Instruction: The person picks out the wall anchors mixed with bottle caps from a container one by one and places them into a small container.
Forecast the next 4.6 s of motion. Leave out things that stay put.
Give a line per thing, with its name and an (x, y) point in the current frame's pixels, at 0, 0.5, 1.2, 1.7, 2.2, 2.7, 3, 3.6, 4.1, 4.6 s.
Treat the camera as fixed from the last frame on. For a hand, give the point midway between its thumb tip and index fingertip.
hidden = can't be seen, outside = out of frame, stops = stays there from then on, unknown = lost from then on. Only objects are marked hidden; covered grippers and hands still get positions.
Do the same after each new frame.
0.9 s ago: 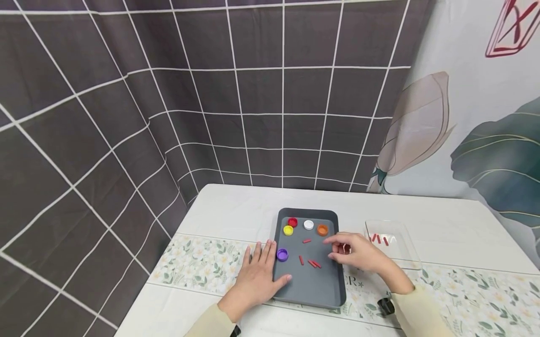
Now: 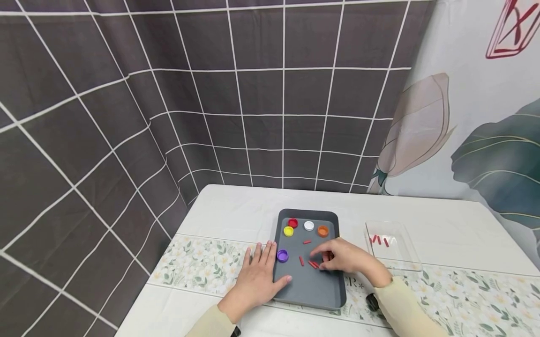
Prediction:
red wall anchor: (316, 265) (316, 265) (317, 264) (318, 260) (331, 247) (355, 240) (367, 239) (391, 238) (397, 236) (395, 242)
right hand: (318, 265) (320, 267) (321, 268) (322, 265) (338, 251) (360, 244) (373, 242) (398, 240) (405, 238) (407, 233)

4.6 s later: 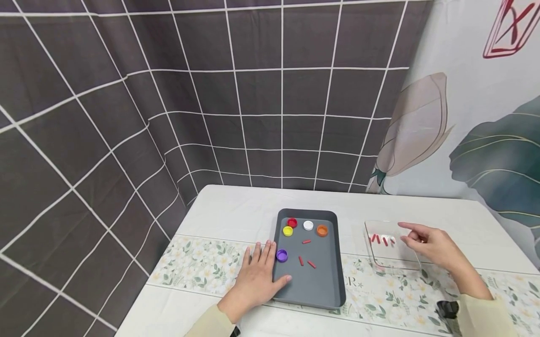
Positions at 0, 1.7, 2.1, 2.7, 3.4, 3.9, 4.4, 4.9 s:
right hand: (406, 232) (331, 251) (323, 257) (314, 264) (313, 266) (314, 268) (318, 268) (323, 261)

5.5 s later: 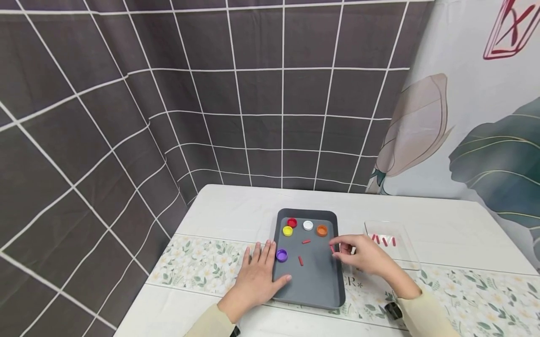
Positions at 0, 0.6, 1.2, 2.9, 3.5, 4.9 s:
red wall anchor: (332, 249) (351, 243) (371, 242) (380, 249) stops
right hand: (336, 253) (355, 246) (377, 245) (383, 240) (349, 246) (316, 262)

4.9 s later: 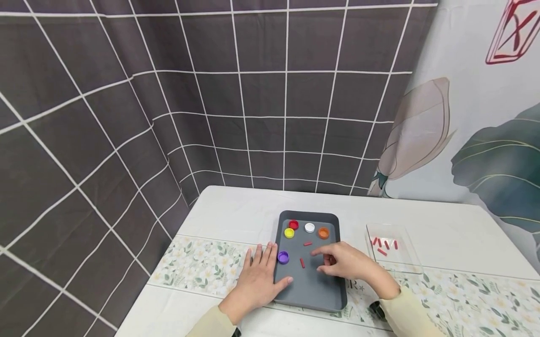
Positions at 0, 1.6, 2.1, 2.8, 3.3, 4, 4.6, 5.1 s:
red wall anchor: (302, 263) (302, 263) (302, 264) (305, 262) (316, 254) (341, 246) (366, 241) (386, 241)
right hand: (318, 264) (306, 267) (306, 268) (309, 264) (320, 258) (346, 249) (372, 244) (392, 243)

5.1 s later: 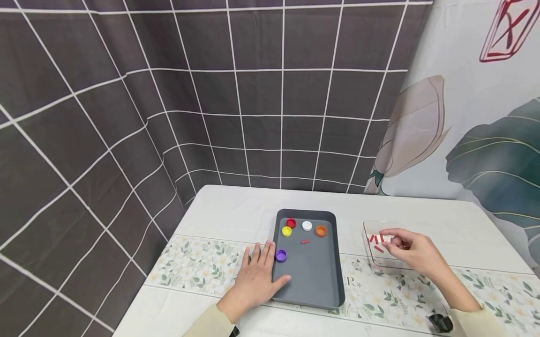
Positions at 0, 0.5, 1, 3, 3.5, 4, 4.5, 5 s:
right hand: (388, 240) (396, 242) (388, 239) (313, 253) (311, 249) (305, 249) stops

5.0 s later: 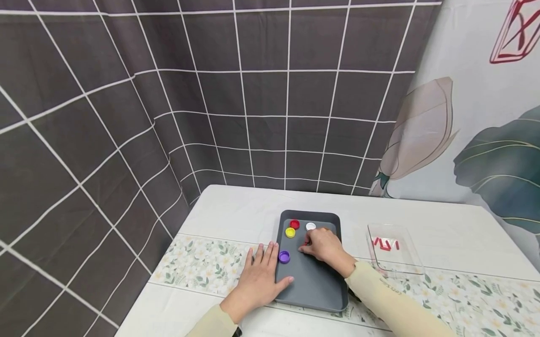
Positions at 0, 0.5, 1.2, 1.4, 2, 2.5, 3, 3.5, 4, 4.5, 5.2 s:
red wall anchor: (305, 244) (304, 245) (306, 248) (306, 248) (307, 247) (309, 243) (322, 238) (346, 236) (375, 239) (395, 242) (397, 244)
right hand: (307, 250) (310, 248) (311, 249) (309, 253) (311, 252) (314, 249) (327, 242) (351, 239) (381, 242) (400, 245) (403, 247)

